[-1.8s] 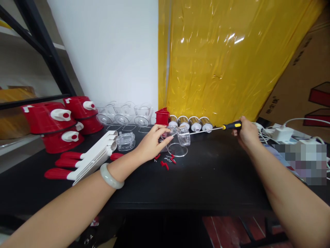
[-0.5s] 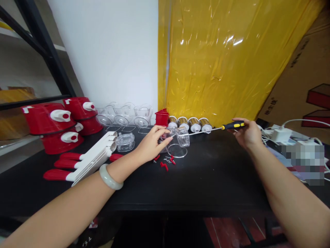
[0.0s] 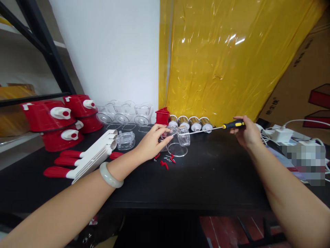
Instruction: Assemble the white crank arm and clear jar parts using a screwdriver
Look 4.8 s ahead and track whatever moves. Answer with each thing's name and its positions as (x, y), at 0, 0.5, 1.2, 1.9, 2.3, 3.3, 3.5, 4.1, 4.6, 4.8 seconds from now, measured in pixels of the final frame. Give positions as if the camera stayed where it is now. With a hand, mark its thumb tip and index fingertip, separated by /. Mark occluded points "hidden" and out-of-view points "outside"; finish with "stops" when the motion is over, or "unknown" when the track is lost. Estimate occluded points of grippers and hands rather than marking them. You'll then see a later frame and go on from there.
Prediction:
black and yellow screwdriver: (226, 126) (226, 127) (225, 125) (219, 125) stops
left hand: (172, 138)/(171, 133) (172, 138)/(172, 134) (172, 138)/(172, 134) (170, 133)/(166, 123) (172, 132)/(168, 124) stops
right hand: (244, 118)/(235, 119) (248, 114)/(233, 120) (243, 118)/(234, 117) (238, 115)/(235, 118) (237, 120)/(237, 121) (237, 122)/(239, 121) (240, 122)/(240, 123) (241, 122)/(237, 124) (242, 122)/(237, 124) (238, 124)/(238, 124)

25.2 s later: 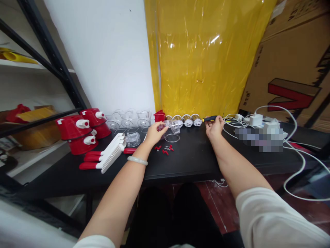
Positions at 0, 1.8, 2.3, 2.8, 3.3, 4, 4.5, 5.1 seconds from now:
left hand: (167, 128)/(166, 126) outside (157, 124)/(160, 122) (163, 127)/(162, 121) (166, 132)/(164, 121) stops
right hand: (219, 116)/(218, 116) (218, 117)/(218, 116) (218, 117)/(218, 116) (218, 117)/(218, 116) (221, 114)/(217, 115) (217, 115)/(217, 113) (218, 117)/(219, 115) (214, 113)/(215, 111)

